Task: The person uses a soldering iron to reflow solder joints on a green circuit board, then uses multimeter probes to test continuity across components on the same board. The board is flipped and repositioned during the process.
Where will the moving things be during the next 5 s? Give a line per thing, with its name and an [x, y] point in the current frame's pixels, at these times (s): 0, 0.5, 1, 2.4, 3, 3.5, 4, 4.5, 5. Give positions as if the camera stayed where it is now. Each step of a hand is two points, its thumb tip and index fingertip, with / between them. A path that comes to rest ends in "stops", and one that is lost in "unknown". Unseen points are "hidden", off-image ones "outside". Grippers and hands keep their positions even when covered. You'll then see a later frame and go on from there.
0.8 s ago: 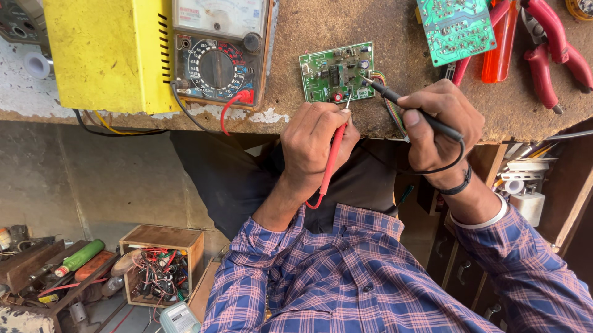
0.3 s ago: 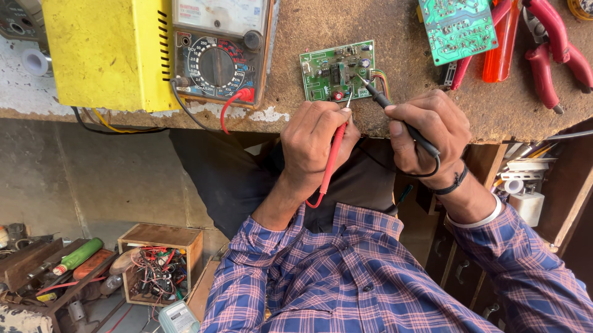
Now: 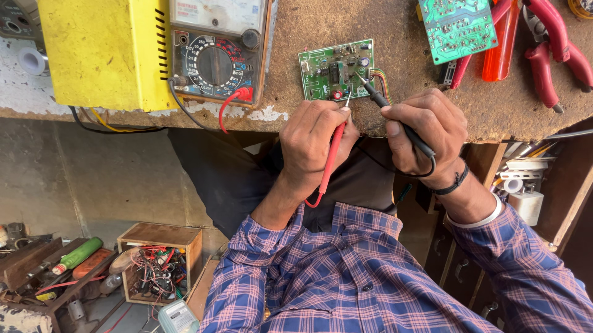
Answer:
black multimeter probe: [397, 117] [395, 121] [392, 119] [399, 107] [406, 115] [413, 110] [398, 122] [401, 113] [401, 111]
right hand: [389, 115]/[392, 110] [390, 124]/[393, 116] [384, 123]/[388, 114] [394, 114]/[397, 104] [405, 112]/[402, 107] [410, 105]/[403, 104] [395, 118]/[395, 114] [394, 113]/[398, 106] [391, 109]/[395, 101]

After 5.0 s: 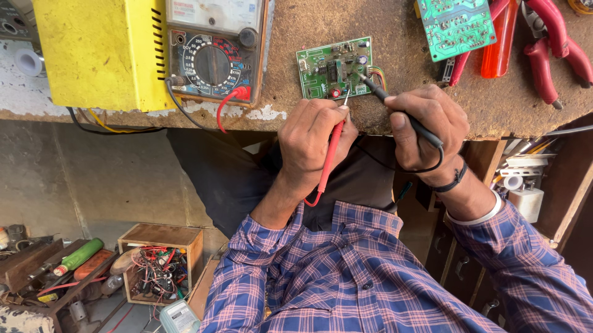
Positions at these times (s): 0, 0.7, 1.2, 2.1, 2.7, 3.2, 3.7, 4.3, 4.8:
black multimeter probe: [401, 110] [397, 105] [386, 105] [381, 101] [382, 100] [395, 105] [434, 49] [419, 65] [414, 65]
right hand: [392, 108]/[396, 100] [387, 107]/[390, 95] [377, 111]/[381, 98] [370, 112]/[373, 95] [375, 109]/[377, 93] [390, 113]/[391, 96] [420, 56]/[427, 41] [401, 58]/[407, 51] [397, 59]/[402, 52]

